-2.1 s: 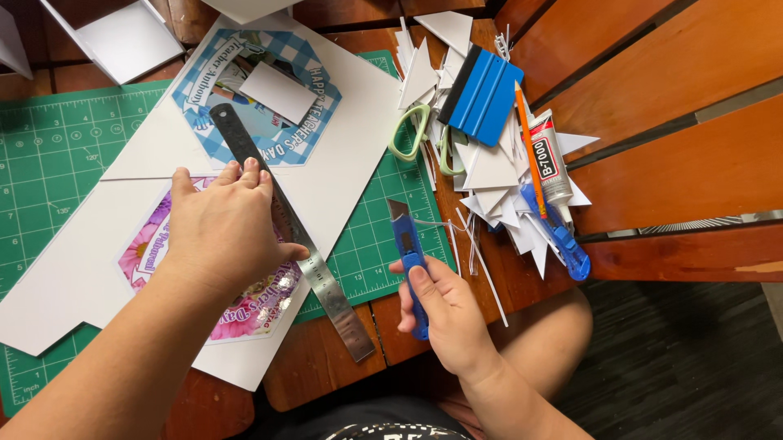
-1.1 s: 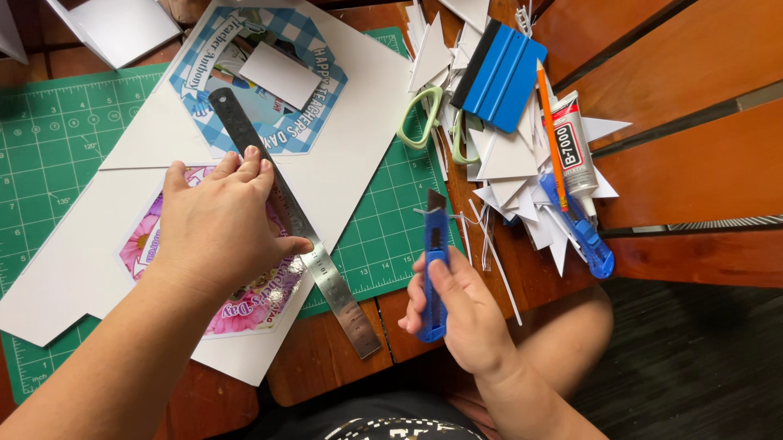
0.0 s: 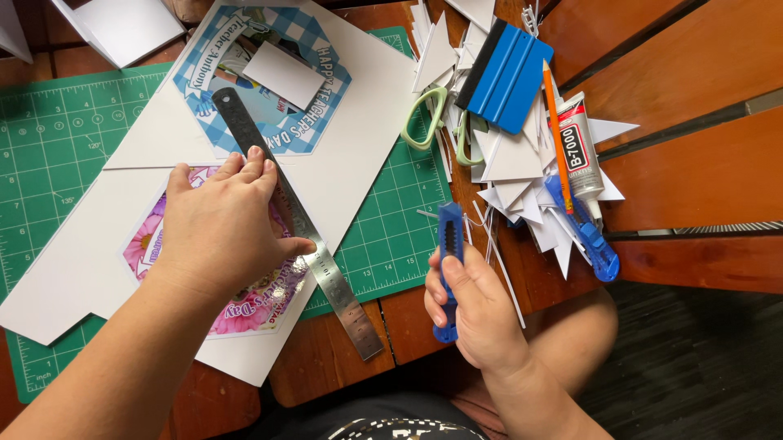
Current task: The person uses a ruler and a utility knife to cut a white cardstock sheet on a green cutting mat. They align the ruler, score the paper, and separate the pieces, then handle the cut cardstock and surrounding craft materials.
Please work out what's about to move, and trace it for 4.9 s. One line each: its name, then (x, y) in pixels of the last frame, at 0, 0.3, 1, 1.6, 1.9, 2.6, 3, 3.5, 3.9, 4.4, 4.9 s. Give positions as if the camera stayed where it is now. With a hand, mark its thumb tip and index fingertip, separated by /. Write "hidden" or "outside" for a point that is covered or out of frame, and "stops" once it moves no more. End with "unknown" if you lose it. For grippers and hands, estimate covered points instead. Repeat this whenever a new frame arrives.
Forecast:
blue utility knife: (450, 269) (451, 247) (467, 229) stops
steel ruler: (300, 222) (298, 227) (287, 242) (272, 250) (264, 255) (255, 255) (309, 204) (228, 221) stops
white cardstock with pink floral hexagon: (155, 254) (149, 257) (135, 273) (120, 285) (126, 283) (112, 301) (112, 301) (97, 314) (103, 308) (98, 316) (112, 311)
left hand: (316, 248)/(273, 165) (316, 249)/(272, 164) (317, 250)/(269, 166) (308, 248)/(266, 165) (313, 252)/(269, 163) (294, 254)/(252, 171) (124, 269)/(56, 220) (100, 303)/(22, 269) (73, 297)/(7, 270) (66, 311)/(13, 285) (51, 291)/(5, 299)
right hand: (452, 258)/(435, 265) (441, 253)/(448, 215) (588, 212)/(600, 187) (454, 243)/(460, 224) (346, 313)/(344, 280) (363, 330)/(343, 283) (398, 291)/(393, 251) (280, 267)/(265, 235) (293, 242)/(278, 205) (294, 245)/(281, 202) (306, 209)/(300, 197)

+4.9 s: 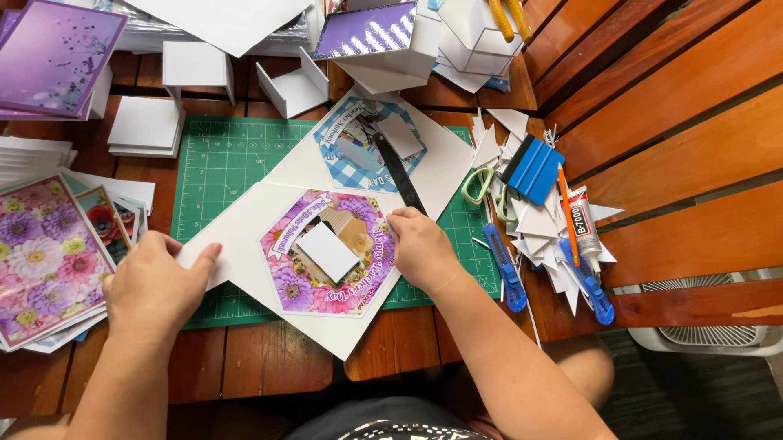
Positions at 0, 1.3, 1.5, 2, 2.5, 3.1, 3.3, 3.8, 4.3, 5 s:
white cardstock with pink floral hexagon: (295, 254) (295, 253) (295, 253) (263, 260) (268, 266) (268, 265) (273, 267) (279, 281) (284, 281) (278, 293)
left hand: (219, 248)/(176, 251) (313, 299)/(307, 278) (313, 299)/(308, 279) (284, 307)/(277, 282) (284, 314)/(287, 299) (277, 333)/(286, 329) (279, 344)/(285, 329) (272, 363)/(278, 348) (274, 364)/(278, 352) (236, 356)/(243, 340)
right hand: (395, 229)/(388, 223) (400, 234)/(385, 211) (399, 232)/(384, 211) (407, 237)/(384, 213) (395, 233)/(386, 218) (391, 242)/(386, 220) (391, 235)/(383, 219) (380, 247)/(374, 231) (385, 250)/(389, 239) (386, 266)/(396, 269)

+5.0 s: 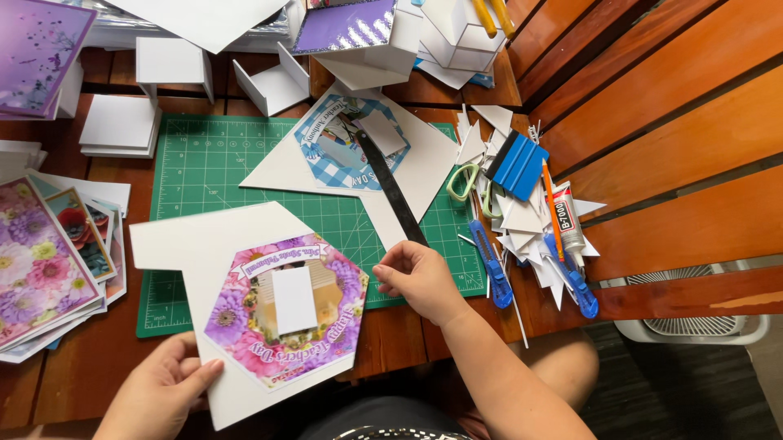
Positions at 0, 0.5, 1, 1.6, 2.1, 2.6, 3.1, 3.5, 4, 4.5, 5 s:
steel ruler: (401, 211) (403, 217) (398, 208) (414, 226) (426, 237) (414, 239) (413, 256) (412, 257) (413, 264) (405, 263) (415, 265)
white cardstock with blue gingham hexagon: (363, 155) (363, 155) (366, 158) (371, 169) (377, 177) stops
small white rectangular card: (382, 133) (382, 133) (382, 133) (382, 133) (382, 133) (382, 133) (405, 137) (398, 144) (390, 159) stops
left hand: (222, 364)/(229, 347) (255, 255)/(229, 231) (305, 186)/(271, 158) (310, 174)/(266, 159) (313, 183)/(292, 183) (324, 190)/(297, 190) (400, 238)/(389, 219) (437, 320)/(430, 292) (437, 352)/(438, 341) (430, 346)/(442, 338) (443, 342)/(433, 343)
right hand: (374, 269)/(384, 272) (418, 254)/(427, 241) (416, 265)/(422, 238) (420, 262)/(432, 243) (431, 276)/(426, 252) (410, 278)/(409, 249) (410, 163)/(409, 147) (411, 162)/(400, 160) (418, 180)/(395, 172) (419, 179)/(395, 171) (411, 175)/(396, 164)

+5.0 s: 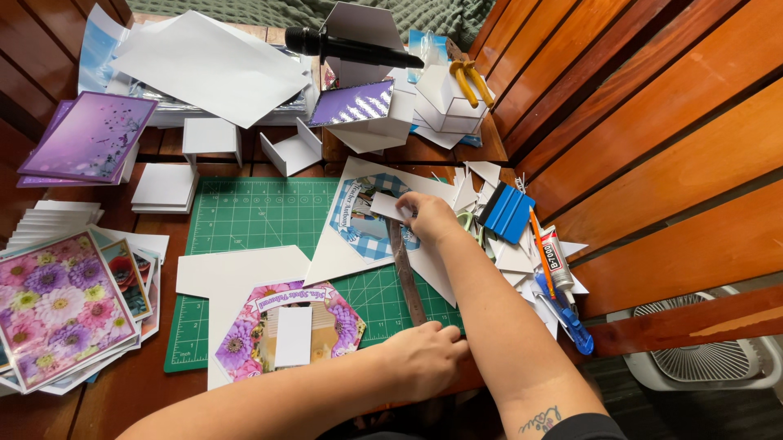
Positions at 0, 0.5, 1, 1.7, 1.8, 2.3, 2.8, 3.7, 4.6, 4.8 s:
steel ruler: (412, 296) (407, 333) (317, 279) (205, 157) stops
white cardstock with blue gingham hexagon: (379, 227) (379, 227) (379, 227) (379, 227) (379, 227) (388, 226) (388, 221) (375, 233) (455, 228) (460, 208)
small white rectangular card: (389, 207) (387, 207) (384, 210) (457, 184) stops
left hand: (443, 373)/(434, 376) (464, 439)/outside (319, 425)/(337, 412) (212, 221)/(216, 228) (195, 221)/(207, 227) (193, 216)/(216, 193) (336, 242)/(326, 234) (298, 257)/(298, 244) (404, 271)/(396, 254) (420, 253)/(408, 239)
right hand: (410, 221)/(397, 211) (411, 222)/(396, 213) (407, 220)/(393, 216) (443, 278)/(449, 261) (439, 290)/(449, 270) (447, 289)/(457, 264) (445, 286)/(458, 260) (441, 297)/(450, 275) (531, 269)/(524, 251) (539, 245)/(532, 230)

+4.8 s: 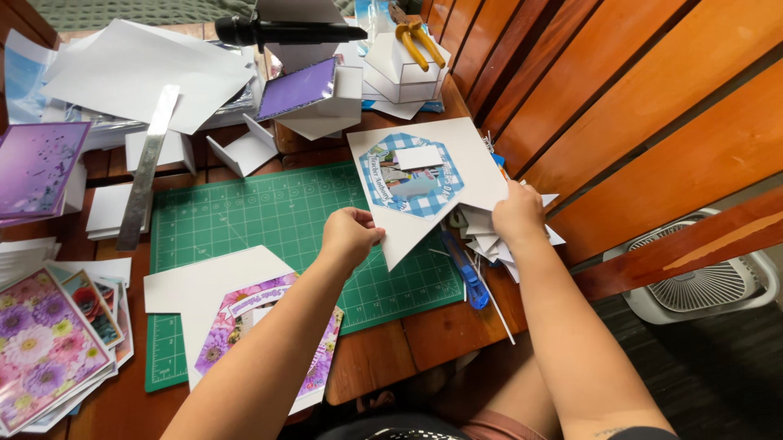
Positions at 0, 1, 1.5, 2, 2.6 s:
white cardstock with pink floral hexagon: (242, 328) (242, 328) (242, 328) (242, 337) (289, 273)
left hand: (384, 234)/(372, 221) (258, 277)/(249, 257) (193, 435)/outside (203, 432)/(187, 411) (195, 286)/(213, 267)
right hand: (508, 205)/(501, 190) (457, 231)/(449, 210) (291, 276)/(277, 263) (289, 284)/(289, 275) (340, 296)/(340, 281)

